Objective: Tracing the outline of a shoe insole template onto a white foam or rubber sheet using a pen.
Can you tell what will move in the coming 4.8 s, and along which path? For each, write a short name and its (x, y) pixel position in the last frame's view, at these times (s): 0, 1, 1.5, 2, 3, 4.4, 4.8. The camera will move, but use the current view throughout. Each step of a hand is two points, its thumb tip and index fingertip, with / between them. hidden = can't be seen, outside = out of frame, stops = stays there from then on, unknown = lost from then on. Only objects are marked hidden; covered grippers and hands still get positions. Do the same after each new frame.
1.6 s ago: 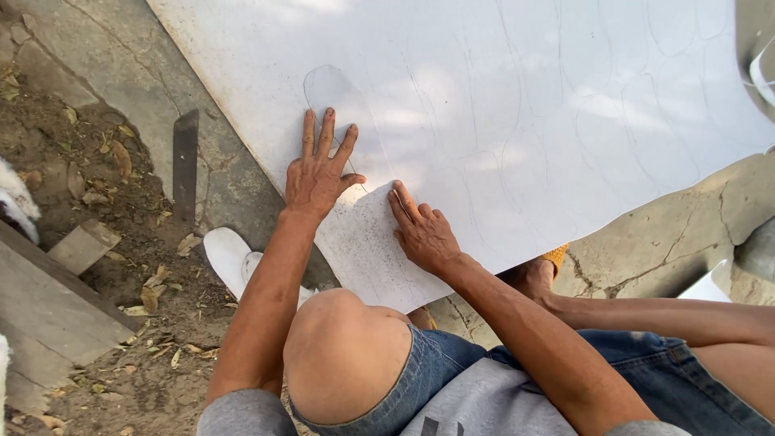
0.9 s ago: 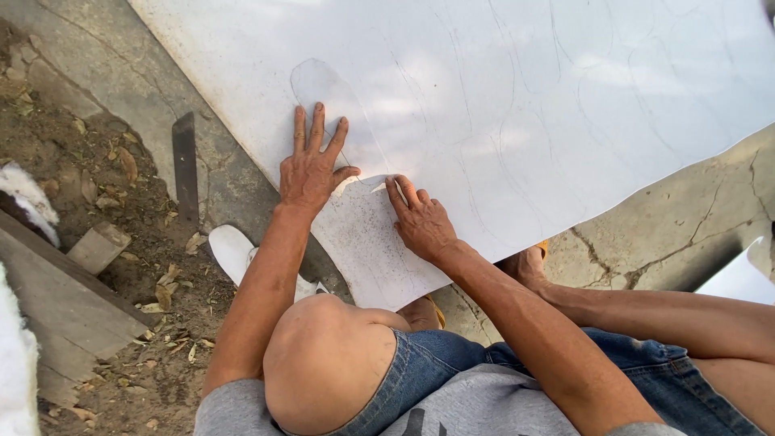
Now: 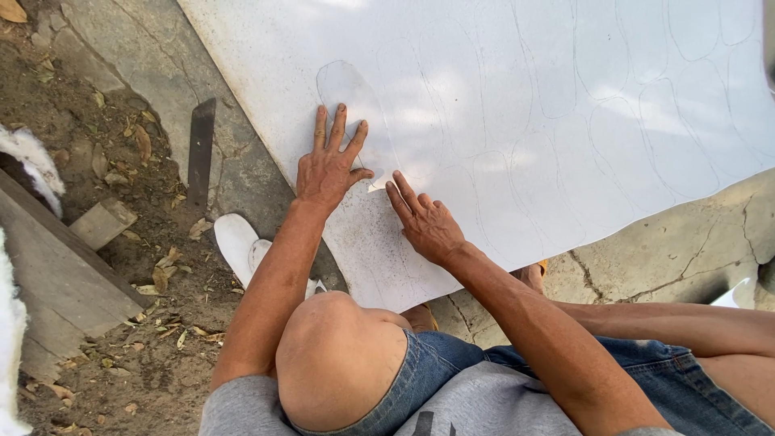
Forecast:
left hand: (371, 174)/(366, 124) (371, 173)/(367, 122) (371, 172)/(367, 122) (371, 172)/(366, 121) (372, 172)/(366, 124) (412, 164)/(403, 169) (408, 151)/(397, 155)
right hand: (408, 230)/(390, 186) (410, 231)/(390, 183) (411, 227)/(391, 188) (409, 232)/(403, 203) (412, 229)/(387, 187) (392, 230)/(384, 208) (392, 221)/(382, 192)

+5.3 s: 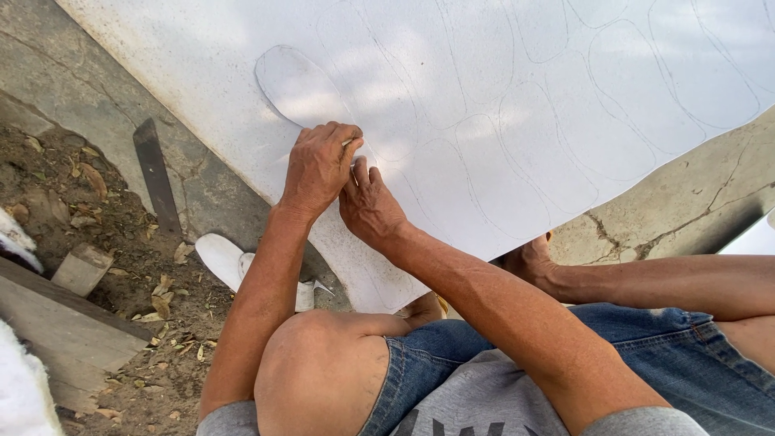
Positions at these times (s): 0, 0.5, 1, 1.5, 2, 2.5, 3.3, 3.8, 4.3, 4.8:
white insole template: (317, 109) (315, 107) (306, 92) (297, 75) (298, 76) (299, 101) (307, 109) (309, 105) stops
thin pen with blue tip: (349, 143) (346, 140) (324, 109) (305, 93) (314, 94) (269, 54) (242, 85) (297, 136) (334, 163) (358, 187)
left hand: (362, 141)/(358, 139) (360, 139)/(357, 139) (337, 101)/(338, 102) (323, 83)/(323, 83) (330, 84)/(329, 86) (282, 44)/(284, 42) (253, 76)/(253, 75) (303, 128)/(297, 119) (335, 158)/(335, 153) (356, 183)/(360, 178)
right hand: (354, 205)/(350, 187) (352, 199)/(347, 185) (337, 176)/(333, 170) (340, 161)/(311, 127) (342, 164)/(319, 135) (341, 137)/(317, 114) (348, 135)/(306, 103) (346, 135)/(307, 104) (337, 140)/(309, 103) (352, 128)/(308, 104)

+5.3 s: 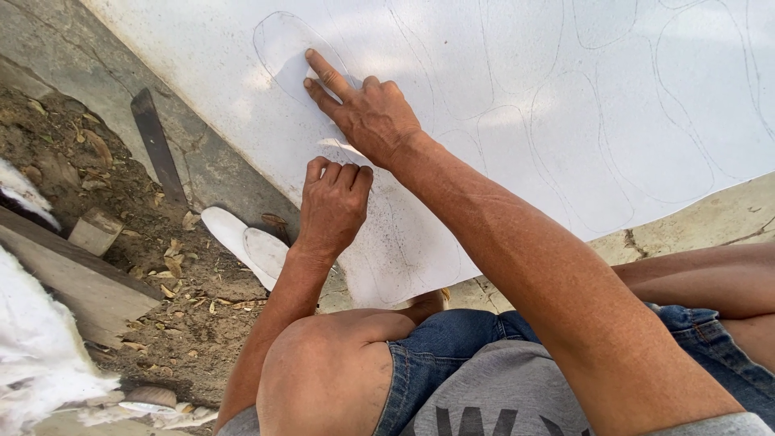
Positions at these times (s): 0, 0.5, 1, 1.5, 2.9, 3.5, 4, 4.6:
thin pen with blue tip: (362, 184) (369, 183) (376, 182) (365, 198) (326, 183) (278, 124) (222, 68) (271, 43)
left hand: (346, 174)/(361, 178) (368, 177)/(382, 173) (383, 166)/(386, 165) (372, 181)/(376, 177) (339, 174)/(339, 170) (292, 118)/(288, 111) (239, 61)/(235, 54) (285, 31)/(280, 22)
right hand: (360, 105)/(309, 81) (354, 107)/(309, 82) (357, 105)/(308, 82) (357, 109)/(307, 83) (356, 115)/(307, 82) (356, 119)/(306, 81) (357, 119)/(307, 84) (364, 136)/(309, 83)

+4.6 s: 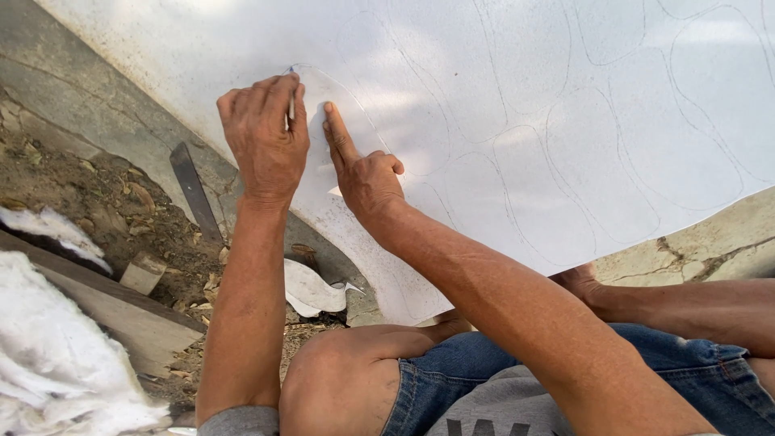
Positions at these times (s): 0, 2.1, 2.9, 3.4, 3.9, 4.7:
white insole template: (322, 121) (321, 134) (333, 135) (356, 147) (357, 232) (287, 180)
thin pen with blue tip: (292, 97) hidden (273, 148) (282, 91) hidden hidden
left hand: (304, 85)/(299, 77) (366, 168)/(372, 168) (278, 153)/(274, 130) (313, 113)/(289, 104) (299, 239)/(286, 216) (346, 240)/(333, 227)
right hand: (382, 166)/(327, 123) (362, 108)/(321, 109) (374, 161)/(355, 124) (443, 239)/(437, 204) (448, 242)/(438, 207) (446, 245)/(439, 209)

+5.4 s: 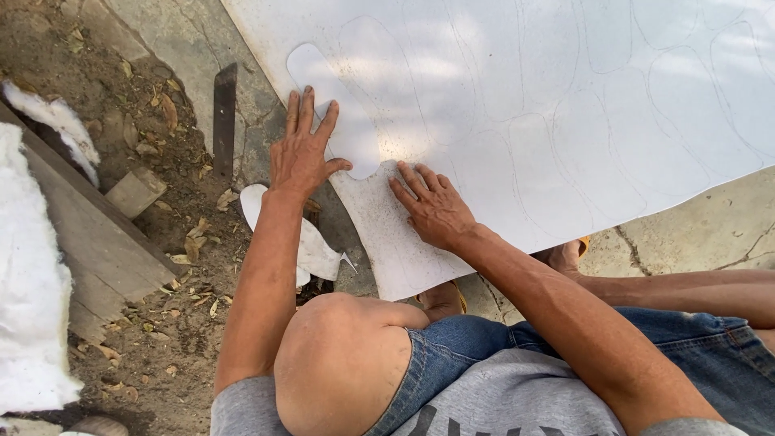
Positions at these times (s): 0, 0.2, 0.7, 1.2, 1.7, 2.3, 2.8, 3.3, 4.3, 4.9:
left hand: (351, 166)/(336, 103) (350, 166)/(342, 107) (349, 168)/(346, 112) stops
right hand: (412, 220)/(392, 181) (408, 216)/(387, 172) (399, 211)/(380, 171) (394, 204)/(377, 169) (396, 207)/(379, 169) (408, 211)/(381, 177) (410, 208)/(383, 177) (405, 206)/(381, 176) (409, 213)/(387, 180) (468, 340)/(439, 319)

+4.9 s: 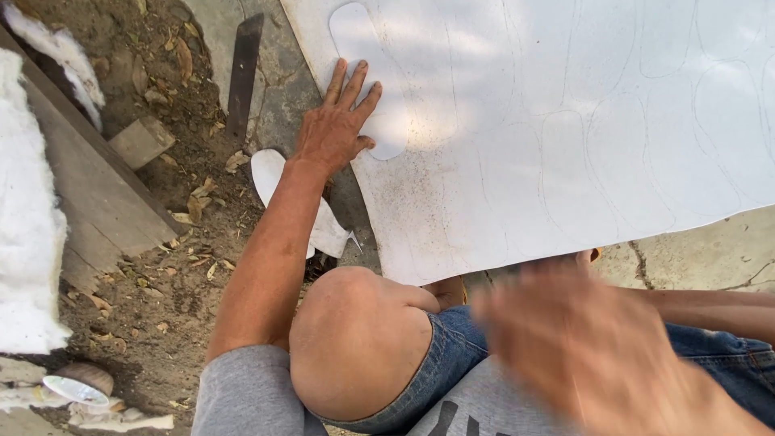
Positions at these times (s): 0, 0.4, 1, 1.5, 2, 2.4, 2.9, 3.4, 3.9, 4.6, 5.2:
white insole template: (371, 81) (372, 79) (370, 81) (370, 80) (369, 81) (369, 81) (370, 79) (374, 84) (363, 75) (365, 71) (360, 61)
thin pen with blue tip: hidden hidden hidden hidden hidden hidden hidden (361, 74) (393, 120) (396, 109) (383, 78)
left hand: (368, 141)/(378, 83) (370, 138)/(380, 79) (370, 140)/(380, 82) (370, 142)/(382, 85) (370, 142)/(381, 85) (369, 139)/(380, 82) (368, 138)/(380, 81) (374, 76)/(380, 65) (404, 121)/(406, 120) (406, 110)/(408, 110) (397, 78)/(400, 73)
right hand: (503, 349)/(473, 323) outside/(443, 417) (441, 179)/(404, 148) (433, 174)/(407, 153) (432, 175)/(406, 154) (414, 168)/(396, 143) (399, 178)/(391, 146) (408, 192)/(395, 157) (405, 194)/(390, 157) (404, 177)/(392, 154) (389, 147)/(384, 142)

